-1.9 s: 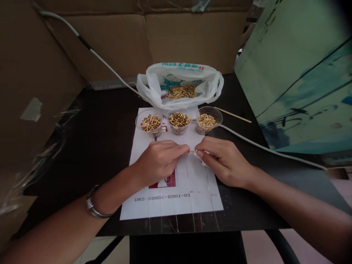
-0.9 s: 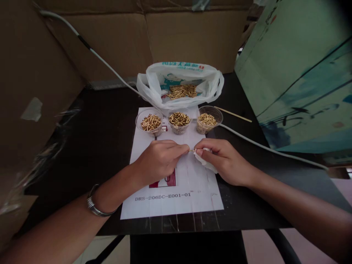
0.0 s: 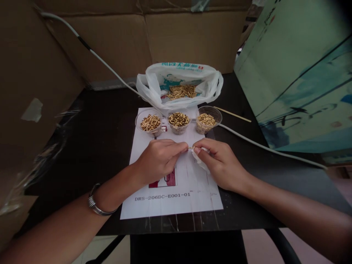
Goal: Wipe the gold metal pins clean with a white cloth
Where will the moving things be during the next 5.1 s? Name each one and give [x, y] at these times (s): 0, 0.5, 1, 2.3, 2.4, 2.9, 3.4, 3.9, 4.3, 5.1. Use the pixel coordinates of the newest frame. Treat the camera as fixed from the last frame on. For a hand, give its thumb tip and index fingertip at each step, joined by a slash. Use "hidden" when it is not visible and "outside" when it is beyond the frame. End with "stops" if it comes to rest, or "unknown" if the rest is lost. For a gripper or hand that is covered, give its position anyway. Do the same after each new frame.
white cloth: [201, 159] [205, 161] [204, 158] [199, 159] [199, 159] [201, 160] [199, 158] [199, 157] [208, 150] [215, 151]
right hand: [196, 150]/[194, 156] [197, 149]/[195, 157] [197, 147]/[191, 153] [198, 153]/[194, 158] [199, 154]/[195, 159] [196, 150]/[193, 157] [194, 150]/[191, 156] [195, 151]/[191, 156] [200, 152]/[194, 151] [199, 150]/[196, 146]

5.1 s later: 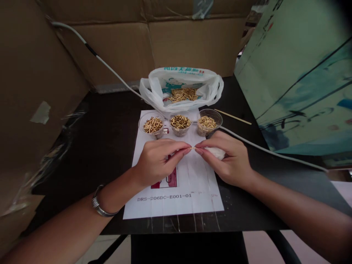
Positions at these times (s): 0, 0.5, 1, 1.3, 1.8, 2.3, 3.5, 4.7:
white cloth: [216, 153] [214, 156] [187, 84] [189, 83] [228, 113] hidden [223, 144] [215, 157]
gold metal pin: [193, 147] [192, 151] [180, 94] hidden hidden hidden hidden hidden
left hand: [188, 152]/[193, 149] [188, 154]/[192, 148] [193, 160]/[189, 160] [192, 161]/[191, 155] [158, 121]/[158, 118] [159, 121]/[160, 119] [193, 152]/[196, 157] [189, 147]/[193, 151]
right hand: [200, 152]/[197, 148] [199, 156]/[196, 151] [181, 94]/[181, 94] [180, 91]/[182, 90] [213, 114]/[204, 106] [183, 122]/[178, 125] [202, 144]/[200, 144] [210, 130]/[204, 146]

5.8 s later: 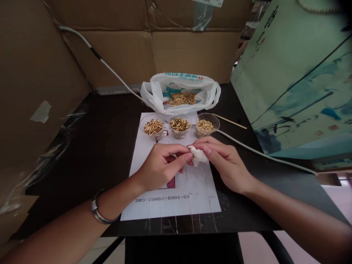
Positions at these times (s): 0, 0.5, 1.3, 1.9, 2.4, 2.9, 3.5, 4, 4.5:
white cloth: [199, 155] [202, 154] [206, 157] [204, 151] [201, 152] [200, 159] [198, 166] [200, 163] [205, 164]
left hand: [193, 157]/[199, 160] [193, 157]/[198, 161] [193, 158]/[197, 163] [194, 159]/[197, 165] [194, 161]/[196, 166] [192, 157]/[195, 161] [193, 158]/[194, 164] [196, 163]/[195, 168] [193, 154]/[194, 155]
right hand: [203, 152]/[192, 156] [197, 152]/[194, 150] [194, 159]/[196, 158] [201, 149]/[196, 153] [203, 148]/[199, 151] [196, 160]/[194, 151] [198, 161]/[193, 157] [199, 158]/[197, 157] [199, 157]/[199, 158]

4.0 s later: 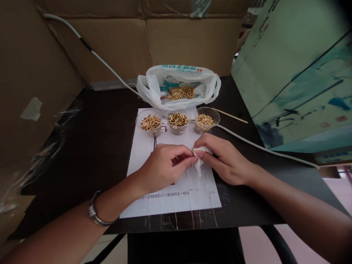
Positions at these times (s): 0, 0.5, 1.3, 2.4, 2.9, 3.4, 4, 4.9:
white cloth: [200, 159] [205, 159] [206, 160] [202, 152] [199, 147] [197, 142] stops
gold metal pin: [195, 153] [194, 150] [194, 152] [194, 150] [194, 148] [193, 145] [192, 148] [193, 149]
left hand: [196, 159]/[194, 164] [192, 149]/[193, 150] [194, 148]/[193, 153] [191, 154]/[192, 151] [192, 153]/[194, 150] [192, 149]/[192, 148] [190, 151]/[195, 153] [192, 151]/[194, 161]
right hand: [199, 154]/[196, 153] [199, 152]/[199, 153] [199, 153]/[199, 155] [194, 163]/[194, 151] [194, 153]/[197, 157] [196, 147]/[201, 157] [195, 143]/[202, 157] [195, 142]/[203, 159]

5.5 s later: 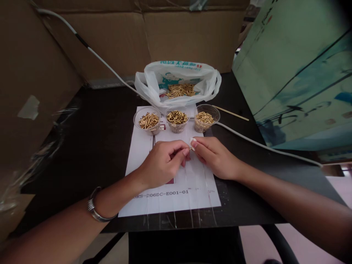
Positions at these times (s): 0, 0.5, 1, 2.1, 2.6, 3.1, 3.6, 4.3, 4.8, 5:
left hand: [189, 152]/[189, 161] [189, 150]/[192, 157] [190, 147]/[190, 153] [192, 146]/[192, 141] [190, 146]/[192, 144] [191, 148]/[196, 152] [191, 150]/[191, 163] [191, 151]/[188, 164] stops

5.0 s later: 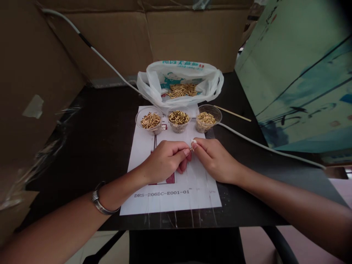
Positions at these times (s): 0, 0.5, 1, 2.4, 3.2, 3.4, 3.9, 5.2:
white cloth: [194, 143] [194, 143] [194, 143] hidden [233, 109] [228, 143] [222, 147] [216, 150]
gold metal pin: [191, 150] [191, 149] [191, 148] [194, 148] [192, 142] [190, 143] [193, 143] [194, 143]
gold metal pin: hidden hidden hidden hidden [208, 113] [203, 142] [198, 145] [196, 147]
left hand: [191, 151]/[187, 165] [190, 152]/[186, 166] [190, 151]/[187, 164] [194, 151]/[193, 150] [190, 146]/[191, 148] [192, 146]/[190, 146] [190, 146]/[194, 142] [193, 146]/[196, 148]

